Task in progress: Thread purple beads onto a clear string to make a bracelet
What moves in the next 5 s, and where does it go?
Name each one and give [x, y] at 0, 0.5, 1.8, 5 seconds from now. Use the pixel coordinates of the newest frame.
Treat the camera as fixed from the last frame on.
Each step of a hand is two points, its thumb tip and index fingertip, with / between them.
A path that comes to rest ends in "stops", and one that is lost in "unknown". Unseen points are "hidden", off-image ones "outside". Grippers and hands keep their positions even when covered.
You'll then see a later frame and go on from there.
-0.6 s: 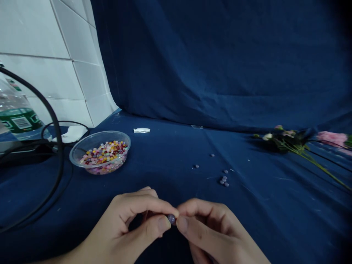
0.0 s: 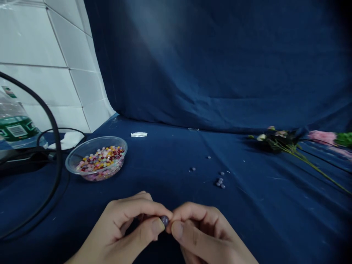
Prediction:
left hand: [162, 219]/[176, 217] [159, 217]/[176, 214] [158, 213]/[172, 208] [161, 209]/[166, 212]

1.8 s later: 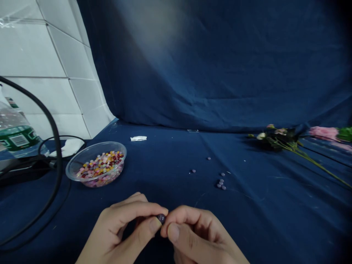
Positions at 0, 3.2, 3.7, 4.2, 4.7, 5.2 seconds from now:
purple bead: [161, 219] [162, 219] [158, 213] [161, 212] [158, 209] [157, 209]
clear string: hidden [174, 235] [166, 227] [160, 232] [158, 235] [160, 227]
left hand: [157, 218]/[170, 212] [158, 213]/[165, 216] [158, 212]/[167, 212] [158, 209]/[165, 209] [158, 208]/[166, 205] [157, 205]/[165, 200]

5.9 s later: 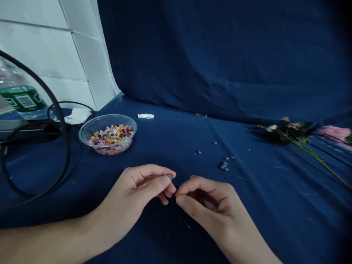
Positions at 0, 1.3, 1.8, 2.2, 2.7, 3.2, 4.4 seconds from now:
purple bead: [171, 177] [172, 179] [173, 185] [176, 191] stops
clear string: [174, 199] [180, 182] [180, 191] [180, 196] [180, 195] [180, 196] [182, 197]
left hand: [171, 176]/[177, 175] [170, 176]/[182, 176] [170, 183]/[185, 179] [171, 186]/[189, 183] [170, 187]/[188, 184] [170, 187]/[189, 187] [169, 189]/[186, 190]
right hand: [175, 194]/[172, 203] [190, 180]/[185, 183] [188, 193]/[185, 197] [181, 194]/[175, 195] [184, 192]/[181, 189] [180, 195]/[176, 184] [186, 187]/[183, 184]

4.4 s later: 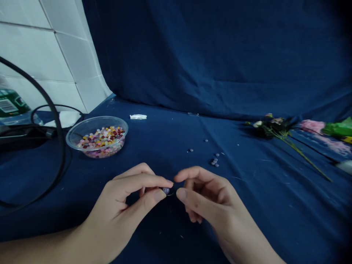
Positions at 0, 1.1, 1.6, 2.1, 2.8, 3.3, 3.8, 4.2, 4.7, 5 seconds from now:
left hand: [159, 187]/[175, 187] [160, 189]/[178, 193] stops
right hand: [174, 184]/[173, 181] [169, 195]/[162, 199] [170, 195]/[163, 199] [168, 196]/[161, 193] [171, 194]/[161, 202] [175, 190]/[171, 195] [171, 195]/[167, 183] [170, 195]/[163, 187] [173, 195]/[161, 198] [174, 196]/[164, 204]

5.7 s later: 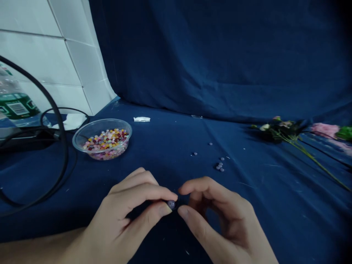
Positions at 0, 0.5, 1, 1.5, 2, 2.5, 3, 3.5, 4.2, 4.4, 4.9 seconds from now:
right hand: [184, 201]/[181, 194] [180, 203]/[179, 188] [179, 204]/[176, 188] [175, 204]/[167, 201] [174, 202]/[167, 204] [171, 203]/[169, 207] [173, 202]/[170, 190] [172, 204]/[166, 198] [173, 205]/[167, 191] [170, 206]/[163, 203] [174, 204]/[173, 186]

